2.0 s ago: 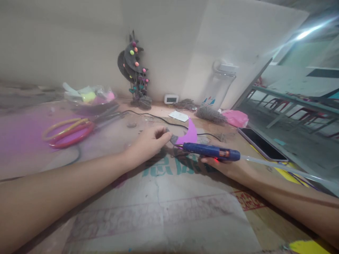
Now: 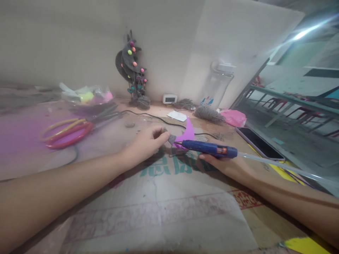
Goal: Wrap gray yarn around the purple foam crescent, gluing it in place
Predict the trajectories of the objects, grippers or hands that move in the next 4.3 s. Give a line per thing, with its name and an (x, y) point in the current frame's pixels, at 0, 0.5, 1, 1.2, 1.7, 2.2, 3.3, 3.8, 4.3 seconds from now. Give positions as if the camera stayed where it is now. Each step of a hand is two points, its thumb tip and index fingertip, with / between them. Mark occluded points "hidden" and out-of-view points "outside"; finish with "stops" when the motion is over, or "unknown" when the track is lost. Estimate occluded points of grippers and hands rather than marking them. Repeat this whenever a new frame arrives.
blue hot glue gun: (209, 149) (209, 148) (209, 147) (209, 146) (209, 145) (209, 145) (220, 111) (191, 107) (190, 107)
purple foam crescent: (188, 135) (187, 136) (186, 135) (185, 135) (183, 136) hidden (200, 143) (199, 141) (196, 138)
right hand: (198, 154)/(205, 156) (198, 154)/(204, 155) (198, 152)/(205, 154) (198, 151)/(206, 153) (199, 149)/(207, 153) (199, 149)/(205, 153) (214, 116)/(212, 122) (187, 112)/(189, 113) (199, 113)/(199, 106)

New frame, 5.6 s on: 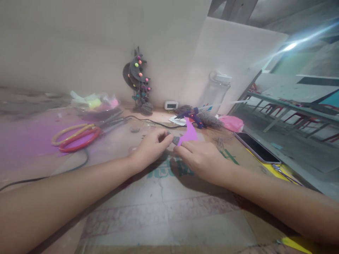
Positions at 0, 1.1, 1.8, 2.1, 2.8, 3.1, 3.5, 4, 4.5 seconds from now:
purple foam crescent: (189, 135) (189, 149) (190, 156) (192, 160) (202, 172) (208, 168) (197, 139) (203, 144) (205, 156)
gray yarn strand: hidden (184, 147) (186, 149) (186, 151) (191, 151) (191, 150) (191, 149) (190, 148) (189, 146)
left hand: (173, 136)/(166, 144) (175, 140)/(167, 149) (178, 146)/(171, 154) (179, 149)/(171, 156) (180, 152)/(173, 160) (180, 151)/(173, 159) (173, 137)/(168, 147) (176, 141)/(172, 150) (178, 145)/(171, 154)
right hand: (184, 152)/(180, 154) (193, 144)/(191, 146) (191, 146)/(189, 148) (190, 146)/(188, 148) (196, 139)/(197, 142) (197, 137)/(195, 138) (197, 145)/(193, 145) (191, 156)/(190, 152) (196, 139)/(190, 138)

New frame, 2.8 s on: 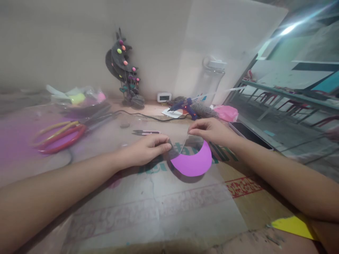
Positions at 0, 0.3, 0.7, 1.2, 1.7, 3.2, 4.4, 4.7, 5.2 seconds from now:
purple foam crescent: (195, 164) (200, 160) (190, 131) (196, 136) (198, 148) (200, 159) (193, 135) (197, 138) (196, 137)
gray yarn strand: (184, 143) (185, 143) (184, 142) (183, 140) (182, 139) (179, 147) hidden hidden hidden
left hand: (172, 145)/(165, 154) (172, 144)/(165, 153) (164, 130)/(159, 140) (168, 134)/(164, 144) (170, 138)/(163, 148) (173, 144)/(161, 152) (165, 130)/(161, 143) (171, 138)/(165, 148) (168, 134)/(164, 147)
right hand: (189, 131)/(191, 134) (191, 129)/(189, 130) (190, 137)/(186, 138) (183, 148)/(183, 144) (189, 131)/(183, 131) (181, 148)/(183, 150) (186, 138)/(190, 148) (183, 142)/(192, 152) (184, 142)/(191, 153)

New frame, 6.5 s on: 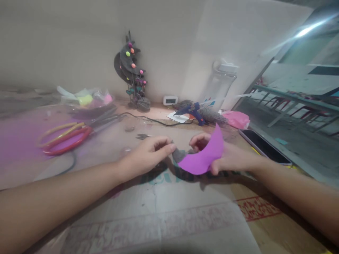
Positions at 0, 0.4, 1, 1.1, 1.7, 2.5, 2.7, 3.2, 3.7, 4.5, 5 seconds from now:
purple foam crescent: (204, 159) (205, 170) (199, 174) (199, 173) (193, 160) (182, 170) (176, 176) (169, 182) (166, 188) stops
small thread snips: (144, 136) (144, 136) (144, 138) (145, 138) (193, 155) (202, 143) (197, 148) (198, 142) (188, 152) (186, 154) (189, 151)
gray yarn strand: hidden hidden hidden hidden hidden (185, 167) (182, 169) (177, 174) (177, 177) stops
left hand: (177, 146)/(167, 157) (180, 155)/(173, 166) (180, 157)/(173, 166) (180, 157)/(173, 166) (177, 146)/(169, 158) (176, 143)/(175, 142) unknown
right hand: (208, 172)/(193, 146) (202, 128)/(197, 130) (152, 141)/(145, 137) (152, 138)/(146, 137) (185, 167)/(187, 154) (188, 151)/(193, 150) (186, 157)/(189, 154) (195, 147)/(186, 142) (195, 151)/(183, 145) (191, 155)/(182, 150) (193, 153)/(184, 145)

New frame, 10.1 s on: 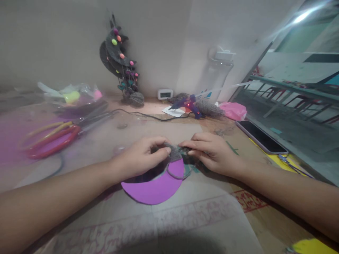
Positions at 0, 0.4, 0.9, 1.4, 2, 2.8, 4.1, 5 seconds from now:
small thread snips: (185, 150) (186, 150) (189, 142) (188, 148) (186, 150) (189, 147) (189, 149) (186, 154)
right hand: (190, 152)/(180, 146) (192, 150)/(181, 145) (191, 147)/(182, 137) (193, 150)/(182, 145) (192, 151)/(182, 146) (192, 150)/(182, 143) (192, 153)/(181, 147) (190, 155)/(180, 150)

